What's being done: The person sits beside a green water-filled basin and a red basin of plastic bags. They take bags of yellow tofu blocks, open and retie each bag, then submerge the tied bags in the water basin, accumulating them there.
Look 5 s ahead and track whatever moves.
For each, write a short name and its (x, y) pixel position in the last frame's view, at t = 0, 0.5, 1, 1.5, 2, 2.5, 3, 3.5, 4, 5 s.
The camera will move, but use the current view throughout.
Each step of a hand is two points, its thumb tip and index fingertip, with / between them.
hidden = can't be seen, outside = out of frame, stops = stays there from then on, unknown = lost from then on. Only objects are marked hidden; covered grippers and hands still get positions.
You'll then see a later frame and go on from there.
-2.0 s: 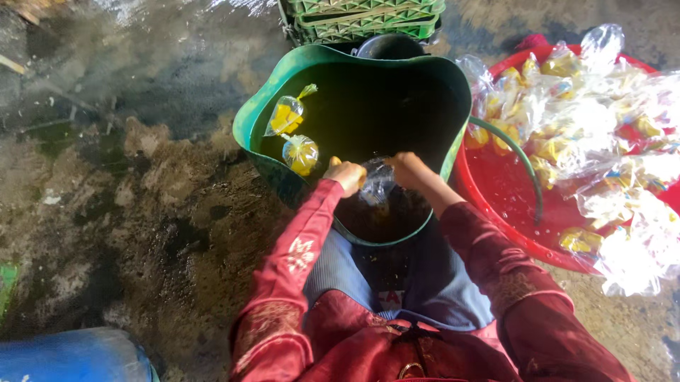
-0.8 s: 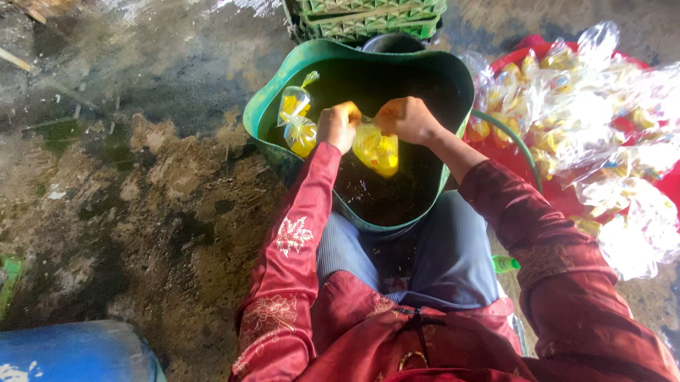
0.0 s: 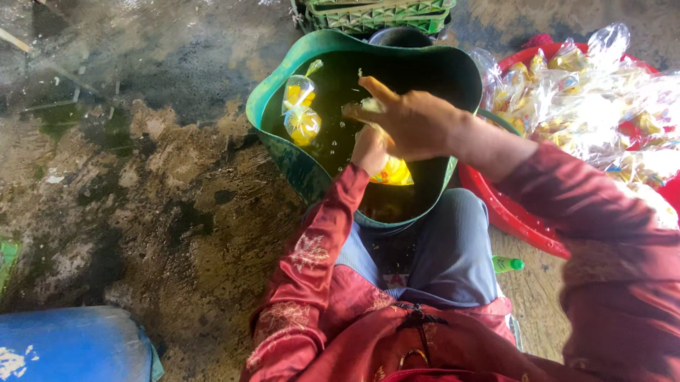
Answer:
clear plastic bag of yellow tofu: (390, 161) (395, 163) (568, 187) (525, 271) (424, 183) (414, 198) (410, 188) (404, 172) (403, 171) (409, 168)
left hand: (396, 132)/(394, 126) (398, 142)/(398, 132) (464, 143)/(469, 136) (431, 128)/(437, 132) (399, 128)/(390, 127) (383, 159)/(381, 155) (379, 166)/(380, 157) (389, 160)/(384, 148) (378, 159)/(380, 145) (395, 165)/(395, 163)
right hand: (386, 133)/(360, 118) (428, 126)/(434, 143) (421, 164)/(413, 153) (457, 142)/(445, 118) (394, 150)/(396, 143) (376, 167)/(379, 167) (376, 172)/(377, 160) (385, 162)/(387, 160) (387, 161)/(383, 159) (384, 164)/(380, 165)

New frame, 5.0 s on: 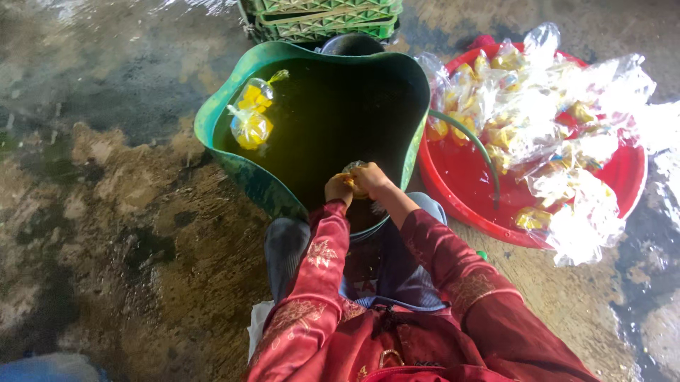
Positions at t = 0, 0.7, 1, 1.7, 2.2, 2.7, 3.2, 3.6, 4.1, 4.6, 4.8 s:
clear plastic bag of yellow tofu: (356, 180) (359, 180) (294, 164) stops
clear plastic bag of yellow tofu: hidden hidden hidden (530, 126) (475, 171) (454, 183) (471, 187) (484, 189) (492, 168) (499, 149) (489, 176)
left hand: (355, 171)/(355, 169) (351, 176)/(346, 160) (339, 205)/(337, 196) (342, 212)/(340, 208) (339, 213)/(336, 209) (341, 214)/(338, 211) (340, 211)/(337, 209) (338, 209)/(337, 205) (467, 217)/(477, 211) (463, 134)/(491, 117) (459, 148)/(486, 140)
right hand: (343, 172)/(340, 173) (412, 131)/(401, 133) (484, 89)/(504, 75) (540, 74)/(543, 85) (498, 158)/(495, 145) (450, 198)/(456, 183) (491, 190)/(501, 184) (504, 171)/(507, 171) (527, 122)/(523, 126) (632, 148)/(622, 150) (611, 208)/(603, 206)

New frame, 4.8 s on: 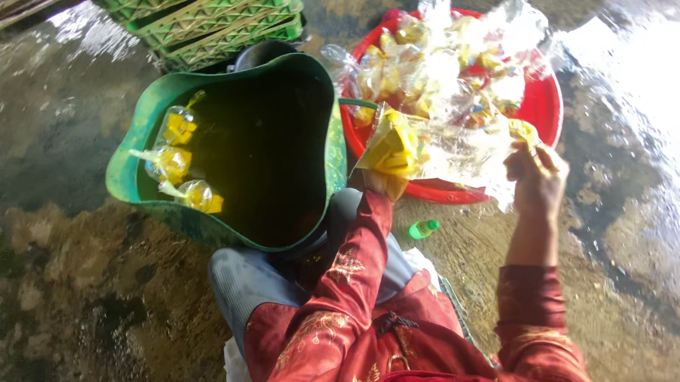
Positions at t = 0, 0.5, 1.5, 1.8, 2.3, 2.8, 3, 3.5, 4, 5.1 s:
clear plastic bag of yellow tofu: (409, 146) (431, 135) (467, 80) (454, 67) (273, 112) (279, 203) (287, 210) (283, 211) (256, 184) (240, 173)
left hand: (373, 128)/(395, 113) (401, 122)/(433, 116) (381, 91)/(382, 102) (367, 99)/(378, 111) (269, 90)/(284, 67) (261, 184)/(267, 181) (270, 198)/(275, 199) (251, 183)/(256, 185) (224, 160)/(223, 149) (236, 145)/(237, 136)
right hand: (523, 145)/(516, 145) (489, 144)/(492, 134) (486, 81)/(476, 71) (478, 65)/(460, 52) (323, 83)/(306, 100) (286, 170)/(271, 164) (282, 189)/(277, 189) (268, 179)/(261, 177) (242, 171)/(244, 153) (244, 136)/(244, 128)

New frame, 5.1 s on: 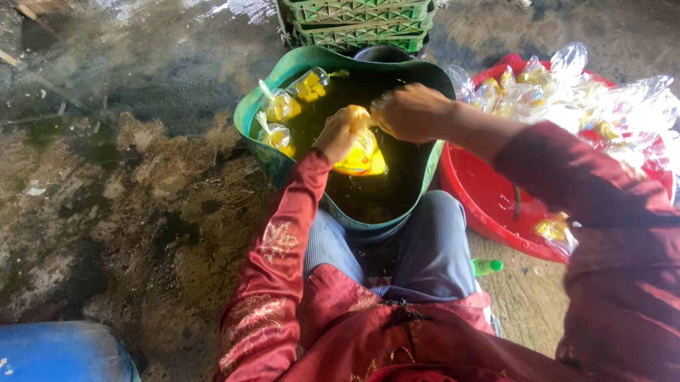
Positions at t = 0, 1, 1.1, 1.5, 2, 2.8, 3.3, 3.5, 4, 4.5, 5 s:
clear plastic bag of yellow tofu: (360, 152) (458, 199) (436, 196) (380, 164) (366, 167) (369, 158) (369, 166) (365, 166) (362, 164) (371, 159) (384, 167)
left hand: (366, 127)/(368, 120) (425, 133)/(428, 131) (415, 129)/(418, 131) (381, 136)/(375, 138) (360, 157)/(360, 150) (367, 167)/(364, 153) (368, 166)/(363, 152) (361, 164)/(358, 149) (357, 165)/(350, 156) (370, 167)/(375, 161) (380, 164)/(377, 158)
right hand: (383, 121)/(384, 115) (397, 154)/(392, 147) (402, 150)/(400, 137) (410, 159)/(396, 143) (357, 166)/(363, 160) (365, 167)/(358, 162) (367, 166)/(366, 164) (365, 164)/(363, 161) (364, 160)/(369, 179) (367, 170)/(364, 176) (373, 158)/(372, 165)

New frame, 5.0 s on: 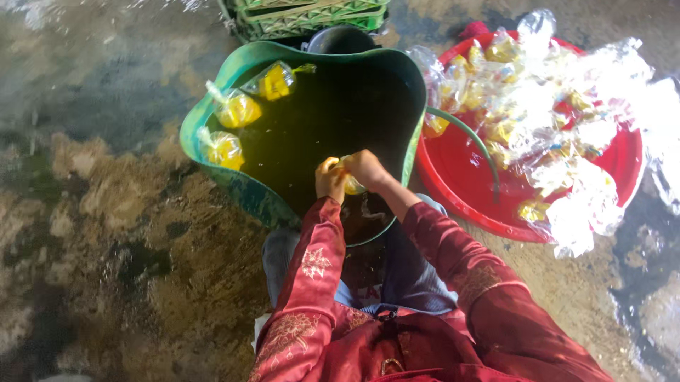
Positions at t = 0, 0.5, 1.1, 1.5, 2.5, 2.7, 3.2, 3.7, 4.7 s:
clear plastic bag of yellow tofu: hidden hidden (558, 186) (515, 167) (469, 196) (478, 193) (479, 167) (515, 176) (490, 189)
left hand: (348, 165)/(345, 158) (333, 187)/(325, 169) (357, 195)/(357, 189) (506, 147)/(503, 141) (459, 184)/(461, 183) (474, 175)/(478, 169) (486, 149)/(492, 135) (487, 169)/(512, 162) (475, 168)/(491, 156)
right hand: (339, 161)/(340, 168) (445, 171)/(441, 167) (561, 173)/(556, 173) (542, 165)/(539, 157) (457, 200)/(470, 179) (486, 188)/(488, 171) (495, 147)/(497, 150) (594, 176)/(595, 161) (549, 224)/(556, 223)

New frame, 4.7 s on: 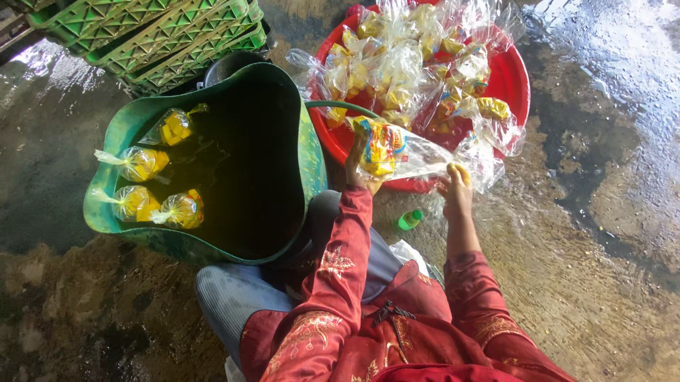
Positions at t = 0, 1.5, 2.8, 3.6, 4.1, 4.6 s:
clear plastic bag of yellow tofu: (387, 150) (390, 95) (246, 120) (273, 198) (275, 209) (247, 194)
left hand: (357, 137)/(370, 121) (363, 88)/(365, 76) (204, 147)/(224, 115) (248, 186)/(255, 178) (248, 184)/(253, 179) (221, 176)/(220, 168)
right hand: (451, 161)/(461, 158) (417, 73)/(387, 80) (317, 52)/(309, 46) (279, 178)/(274, 177) (265, 184)/(261, 186) (234, 169)/(235, 163)

